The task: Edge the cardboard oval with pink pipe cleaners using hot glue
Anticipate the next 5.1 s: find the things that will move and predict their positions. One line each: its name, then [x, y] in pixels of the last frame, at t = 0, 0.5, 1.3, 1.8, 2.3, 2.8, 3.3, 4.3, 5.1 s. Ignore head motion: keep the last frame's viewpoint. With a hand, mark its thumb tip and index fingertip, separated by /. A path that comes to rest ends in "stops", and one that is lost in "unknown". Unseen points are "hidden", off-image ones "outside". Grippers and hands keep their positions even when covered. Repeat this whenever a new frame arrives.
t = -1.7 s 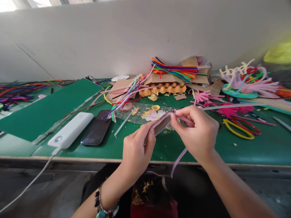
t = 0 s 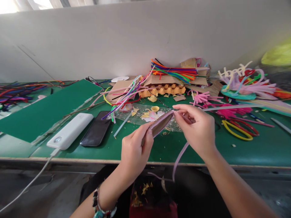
cardboard oval with pink pipe cleaner edging: [161, 124] [161, 125] [162, 125] [162, 125] [159, 127] [167, 134] [166, 138] [169, 136] [171, 153]
left hand: [148, 131]/[155, 126] [147, 130]/[155, 126] [148, 131]/[156, 128] [148, 131]/[156, 128] [145, 127]/[152, 125] [146, 138]/[158, 131] [149, 147]/[156, 137] [144, 128]/[149, 119] [128, 112]/[128, 122]
right hand: [175, 113]/[173, 109] [175, 114]/[172, 112] [175, 114]/[173, 115] [175, 115]/[173, 116] [175, 114]/[173, 110] [191, 114]/[189, 115] [193, 119]/[191, 120] [182, 114]/[180, 108] [180, 129]/[178, 126]

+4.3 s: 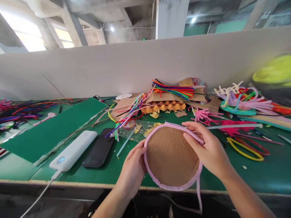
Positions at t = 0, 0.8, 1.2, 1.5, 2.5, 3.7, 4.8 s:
cardboard oval with pink pipe cleaner edging: [172, 157] [175, 177] [176, 195] [175, 199] [185, 217] [184, 203] [181, 207]
left hand: [148, 148]/[152, 138] [133, 132]/[132, 142] [140, 141]/[134, 160] [151, 147]/[151, 156] [158, 184]/[158, 178] [158, 170]/[156, 173] [161, 167]/[160, 169]
right hand: [183, 134]/[181, 128] [183, 150]/[181, 148] [178, 156]/[176, 153] [176, 159]/[174, 159] [173, 164]/[167, 163] [167, 165]/[163, 164] [161, 164]/[164, 169]

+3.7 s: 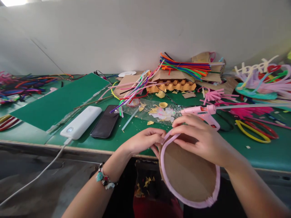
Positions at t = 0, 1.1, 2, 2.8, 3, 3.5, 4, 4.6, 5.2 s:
cardboard oval with pink pipe cleaner edging: [190, 171] [187, 173] [175, 149] [174, 143] [173, 143] [175, 144] [177, 140] [177, 142] [175, 145]
left hand: [165, 143]/[163, 145] [169, 140]/[167, 142] [164, 143]/[166, 123] [165, 137]/[162, 134] [166, 138]/[163, 135] [168, 141]/[166, 139] [168, 139]/[166, 138] [159, 133]/[160, 123] [153, 131]/[158, 118]
right hand: [175, 139]/[171, 138] [169, 138]/[171, 142] [178, 124]/[178, 129] [185, 122]/[183, 126] [186, 123]/[185, 126] [188, 125]/[192, 131] [187, 123]/[187, 126] [185, 122]/[185, 127] [181, 125]/[182, 132]

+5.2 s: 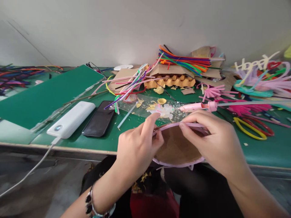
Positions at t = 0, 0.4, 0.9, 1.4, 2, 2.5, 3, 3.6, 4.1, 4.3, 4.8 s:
cardboard oval with pink pipe cleaner edging: [177, 145] [177, 146] [177, 147] [178, 146] [178, 147] [178, 147] [178, 150] [177, 151] [177, 144] [176, 138] [188, 146]
left hand: [153, 130]/[158, 116] [152, 129]/[154, 111] [151, 130]/[155, 113] [152, 132]/[158, 115] [150, 131]/[159, 116] [151, 135]/[159, 119] [155, 132]/[161, 132] [155, 135]/[157, 135] [159, 136]/[164, 123] [164, 138]/[166, 126] [159, 141]/[178, 142]
right hand: [183, 123]/[184, 131] [182, 124]/[183, 131] [181, 124]/[183, 132] [184, 123]/[185, 130] [183, 124]/[185, 131] [183, 125]/[184, 132] [178, 129]/[180, 137] [176, 129]/[178, 137] [185, 123]/[187, 131] [195, 117]/[197, 126] [210, 122]/[217, 136]

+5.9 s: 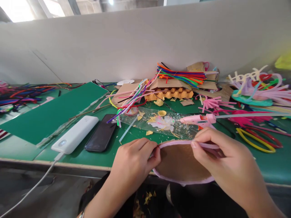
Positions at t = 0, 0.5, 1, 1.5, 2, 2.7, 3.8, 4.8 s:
cardboard oval with pink pipe cleaner edging: [183, 162] [182, 163] [181, 168] [177, 172] [176, 171] [172, 171] [169, 171] [179, 174]
left hand: [154, 146]/[155, 151] [153, 146]/[154, 153] [154, 146]/[161, 147] [166, 157]/[169, 162] [161, 151]/[165, 156] [157, 152]/[157, 158] [156, 148]/[157, 154] [164, 154]/[170, 159]
right hand: [192, 142]/[200, 153] [190, 144]/[198, 154] [186, 147]/[193, 158] [176, 155]/[180, 165] [175, 153]/[175, 159] [177, 151]/[172, 148] [178, 146]/[180, 154] [173, 145]/[172, 150]

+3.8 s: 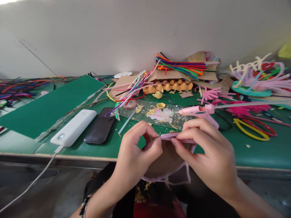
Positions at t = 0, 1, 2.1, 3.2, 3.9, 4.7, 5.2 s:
cardboard oval with pink pipe cleaner edging: [167, 159] [177, 161] [185, 146] [192, 137] [189, 135] [192, 135] [181, 133]
left hand: [155, 138]/[155, 143] [163, 144]/[169, 149] [158, 139]/[165, 141] [159, 133]/[164, 134] [158, 132]/[163, 132] [158, 131]/[162, 132] [157, 131]/[158, 131]
right hand: [177, 135]/[179, 143] [171, 135]/[171, 139] [178, 145]/[181, 156] [164, 175]/[151, 163] [166, 174]/[160, 173] [157, 173]/[152, 173] [197, 154]/[188, 155]

